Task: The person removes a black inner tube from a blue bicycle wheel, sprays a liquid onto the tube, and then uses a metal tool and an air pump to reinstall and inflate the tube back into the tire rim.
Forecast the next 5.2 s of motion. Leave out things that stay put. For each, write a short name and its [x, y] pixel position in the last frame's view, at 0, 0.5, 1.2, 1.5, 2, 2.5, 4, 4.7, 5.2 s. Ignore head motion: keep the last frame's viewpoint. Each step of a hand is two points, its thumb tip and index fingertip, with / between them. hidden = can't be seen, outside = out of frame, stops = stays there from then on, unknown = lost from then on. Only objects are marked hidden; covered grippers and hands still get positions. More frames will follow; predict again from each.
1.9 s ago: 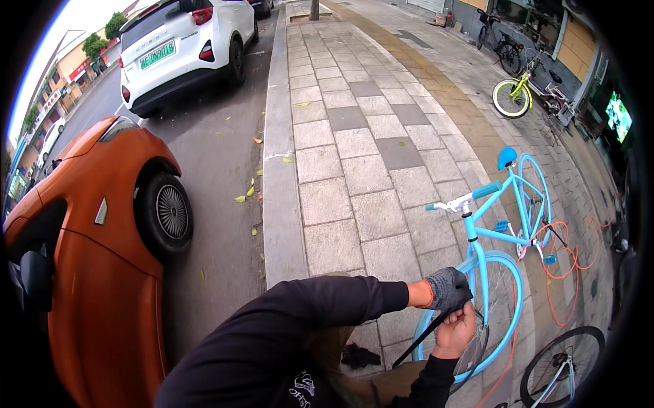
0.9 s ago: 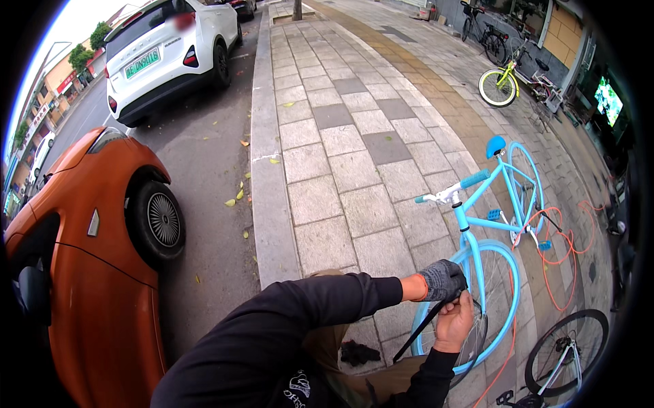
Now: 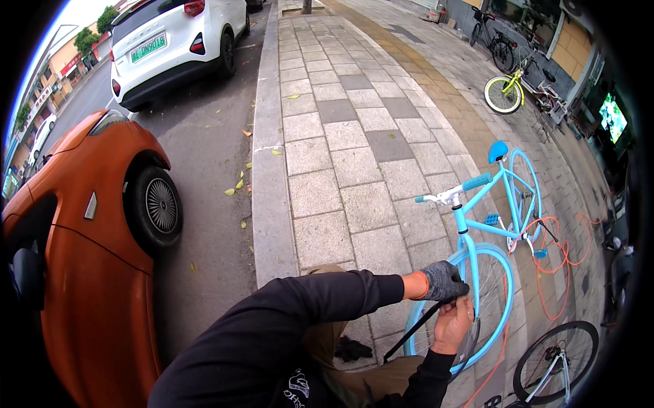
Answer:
black inner tube: [429, 313] [428, 316] [434, 315] [433, 311] [430, 308] [426, 311] [419, 319] [474, 285] [457, 286]
left hand: [465, 289]/[452, 290] [462, 292]/[448, 290] [469, 294]/[453, 292] [466, 291]/[454, 288] [466, 283]/[453, 283] [462, 287]/[449, 288] [449, 305]/[445, 295] [432, 281]/[430, 274] [437, 282]/[434, 277]
right hand: [462, 296]/[462, 292] [459, 293]/[459, 289] [466, 295]/[465, 290] [461, 292]/[461, 284] [460, 291]/[457, 287] [453, 294]/[451, 295] [457, 298]/[450, 291] [395, 328]/[397, 323] [391, 310]/[391, 310]

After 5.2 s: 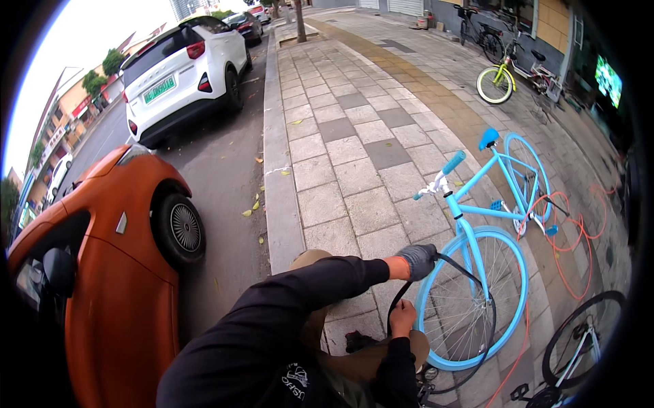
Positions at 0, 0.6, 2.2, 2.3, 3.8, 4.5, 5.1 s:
black inner tube: [458, 268] [464, 273] [413, 290] [414, 291] [423, 281] [416, 283] [418, 302]
left hand: [432, 263]/[430, 259] [433, 274]/[431, 271] [446, 255]/[449, 261] [447, 254]/[450, 260] [449, 262]/[451, 270] [463, 263]/[460, 271] [460, 281]/[457, 285]
right hand: [399, 301]/[399, 301] [402, 308]/[401, 310] [412, 386]/[415, 385] [408, 385]/[411, 383] [396, 365]/[401, 370] [405, 378]/[408, 378] [395, 355]/[397, 366]

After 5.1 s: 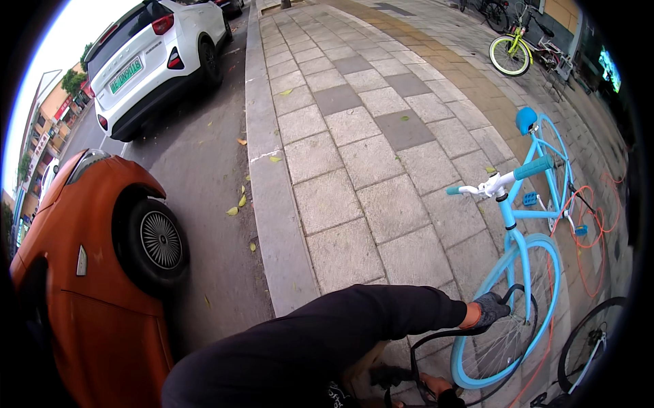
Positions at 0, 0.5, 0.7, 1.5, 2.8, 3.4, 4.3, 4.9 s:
black inner tube: [455, 333] [454, 337] [465, 330] [476, 282] [465, 294] [472, 273] [513, 338] [494, 344]
air inflator with gauge and orange hose: hidden hidden hidden [443, 400] [439, 401] [447, 388] [454, 388] [435, 392]
left hand: [506, 309]/[499, 310] [505, 305]/[497, 306] [508, 294]/[501, 294] [450, 362]/[455, 354] [449, 399]/[446, 396] [472, 354]/[472, 350] [520, 317]/[531, 318] [514, 334]/[504, 329]
right hand: [420, 377]/[421, 386] [424, 383]/[422, 378] [430, 384]/[427, 380] [447, 378]/[446, 377] [444, 385]/[445, 380] [459, 367]/[456, 368] [457, 387]/[458, 384] [428, 390]/[440, 385]

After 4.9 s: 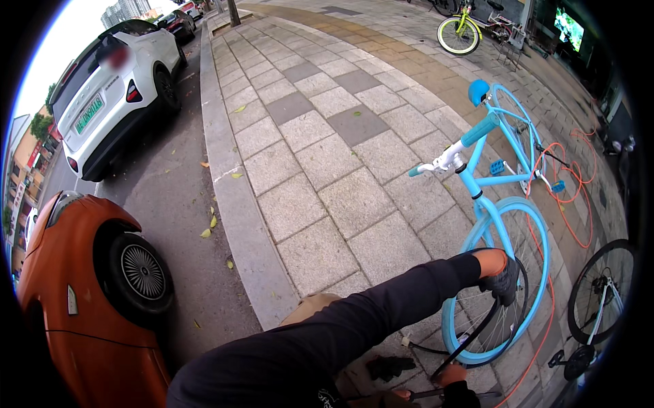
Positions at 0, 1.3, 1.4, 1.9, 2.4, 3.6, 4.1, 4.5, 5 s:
black inner tube: [488, 316] [480, 307] [474, 322] [526, 309] [474, 327] [471, 367] [479, 267] stops
air inflator with gauge and orange hose: [441, 375] [465, 373] [459, 373] [475, 379] [432, 396] [443, 389] stops
small silver can: hidden outside outside outside outside outside [446, 394] [469, 356] [474, 338]
left hand: [507, 302]/[495, 299] [482, 260]/[478, 255] [484, 291]/[485, 288] [492, 295]/[495, 300] [519, 241]/[522, 237] [456, 341]/[469, 340] [440, 370]/[459, 360] [439, 367]/[457, 359] [453, 350]/[463, 332]
right hand: [436, 375]/[448, 367] [463, 377]/[463, 381] [456, 376]/[458, 383] [477, 367]/[477, 370] [428, 396]/[430, 394] outside [441, 403]/[456, 399] [458, 367]/[481, 346] [476, 345]/[480, 339]

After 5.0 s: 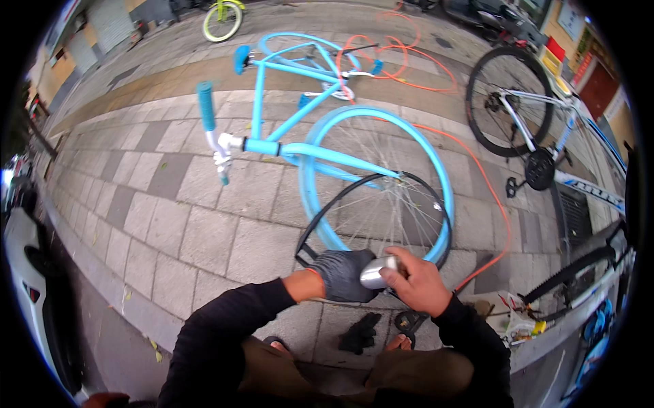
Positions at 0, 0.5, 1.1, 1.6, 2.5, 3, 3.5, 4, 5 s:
black inner tube: [327, 206] [341, 201] [344, 198] [346, 196] [354, 194] [368, 202] [334, 193] [349, 169] [305, 242]
small silver can: [379, 272] [364, 308] [379, 282] [379, 277] [386, 278] [475, 310] hidden hidden hidden
left hand: [374, 295]/[370, 270] [343, 323]/[363, 309] [371, 303]/[368, 274] [371, 297]/[366, 268] [378, 298]/[374, 272] [391, 293]/[398, 269] [314, 219]/[297, 209] [270, 146]/[294, 147] [247, 136]/[258, 130]
right hand: [387, 276]/[392, 263] [371, 322]/[369, 286] [391, 272]/[386, 278] [387, 277]/[387, 272] [392, 274]/[390, 261] [470, 317]/[485, 305] [431, 254]/[435, 251] [443, 255]/[447, 254] [408, 291]/[414, 288]

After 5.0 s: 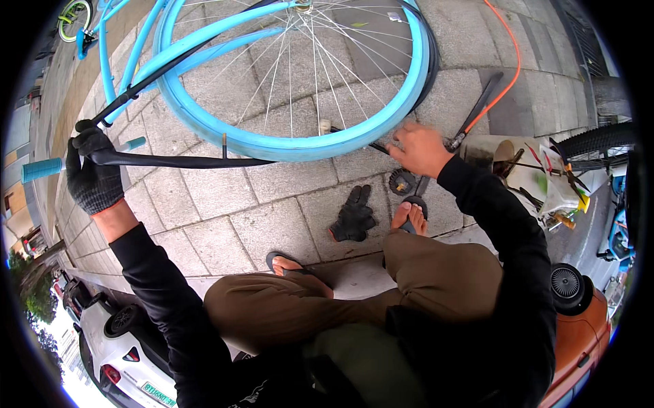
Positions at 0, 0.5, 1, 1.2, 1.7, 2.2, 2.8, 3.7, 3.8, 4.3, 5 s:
black inner tube: [215, 162] [200, 160] [193, 197] [214, 168] [280, 135] [321, 131] [313, 152] [294, 156] [289, 148] [322, 117] outside
air inflator with gauge and orange hose: [417, 168] [401, 186] [401, 172] stops
light blue bicycle: [148, 69] [148, 69] [148, 69] [148, 69] [148, 69] [161, 62] [156, 69] [137, 72] [134, 76] [139, 79] [93, 124]
left hand: [73, 145]/[80, 124] [72, 155]/[77, 137] unknown
right hand: [391, 149]/[400, 141] [375, 207]/[371, 196] [296, 201]/[296, 188] [378, 129]/[384, 118] [400, 98]/[400, 96] [390, 94]/[388, 89] [386, 113]/[385, 110] [328, 138]/[312, 124] [324, 136]/[312, 123] [329, 106]/[332, 94] outside

